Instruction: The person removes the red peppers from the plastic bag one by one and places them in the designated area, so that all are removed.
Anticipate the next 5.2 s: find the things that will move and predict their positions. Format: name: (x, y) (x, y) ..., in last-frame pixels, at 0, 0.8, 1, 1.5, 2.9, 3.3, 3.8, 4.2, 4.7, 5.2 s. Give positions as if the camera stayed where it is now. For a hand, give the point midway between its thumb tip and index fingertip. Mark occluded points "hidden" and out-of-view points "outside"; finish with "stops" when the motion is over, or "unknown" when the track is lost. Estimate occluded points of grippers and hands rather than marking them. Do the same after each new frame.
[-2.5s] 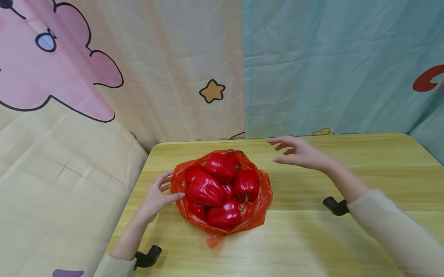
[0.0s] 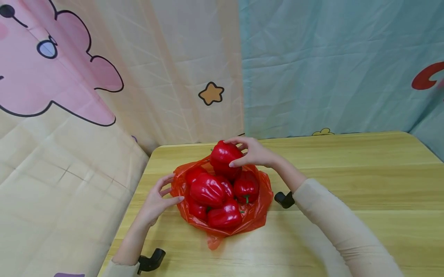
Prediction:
red bell pepper: (226, 157) (260, 141) (268, 141) (283, 146) (287, 150) (283, 146) (281, 143) stops
right hand: (226, 155) (260, 139) (269, 139) (285, 143) (288, 147) (283, 143) (281, 140) (280, 139) (283, 135) (276, 142)

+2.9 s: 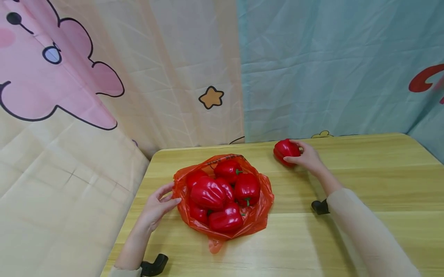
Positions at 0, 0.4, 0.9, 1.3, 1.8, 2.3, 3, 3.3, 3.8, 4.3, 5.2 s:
red bell pepper: (287, 152) (282, 149) (281, 145) stops
right hand: (287, 149) (282, 146) (281, 143) (280, 142) (282, 137) (276, 144) (252, 171) (241, 179) (219, 190) (209, 193) (209, 194)

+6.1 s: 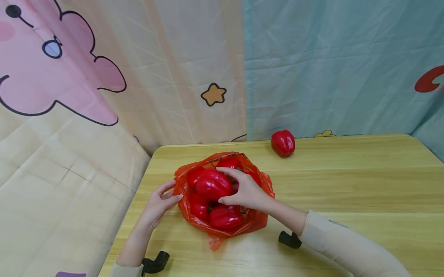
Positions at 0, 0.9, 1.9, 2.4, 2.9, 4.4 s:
red bell pepper: (214, 185) (232, 165) (281, 138) (308, 137) (319, 144) (310, 143)
right hand: (215, 185) (235, 165) (286, 136) (314, 133) (325, 140) (315, 140)

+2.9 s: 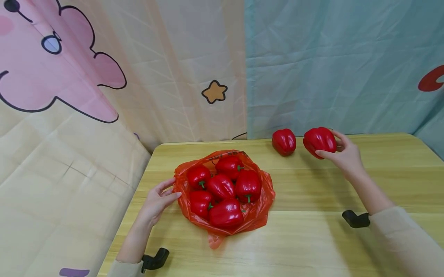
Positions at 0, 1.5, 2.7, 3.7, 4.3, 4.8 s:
red bell pepper: (320, 143) (311, 142) (309, 138) stops
right hand: (326, 139) (316, 139) (316, 133) (284, 154) (248, 186) (232, 205)

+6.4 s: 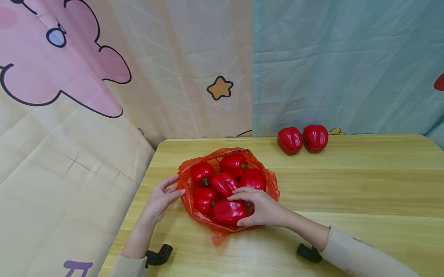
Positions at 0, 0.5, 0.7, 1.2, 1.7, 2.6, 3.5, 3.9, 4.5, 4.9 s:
red bell pepper: (229, 212) (232, 205) (234, 199) (245, 182) (265, 165) (307, 152) (340, 155) (348, 156) (353, 157) (350, 151)
right hand: (231, 213) (234, 205) (236, 200) (249, 180) (272, 163) (314, 149) (346, 150) (353, 153) (358, 152) (353, 147)

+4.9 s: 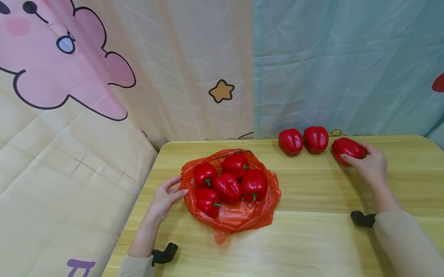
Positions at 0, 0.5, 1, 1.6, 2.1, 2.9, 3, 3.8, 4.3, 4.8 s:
red bell pepper: (349, 151) (347, 144) (343, 139) stops
right hand: (352, 148) (351, 139) (348, 135) (348, 131) (350, 121) (297, 141) (289, 146) (257, 170) (255, 176) (255, 180)

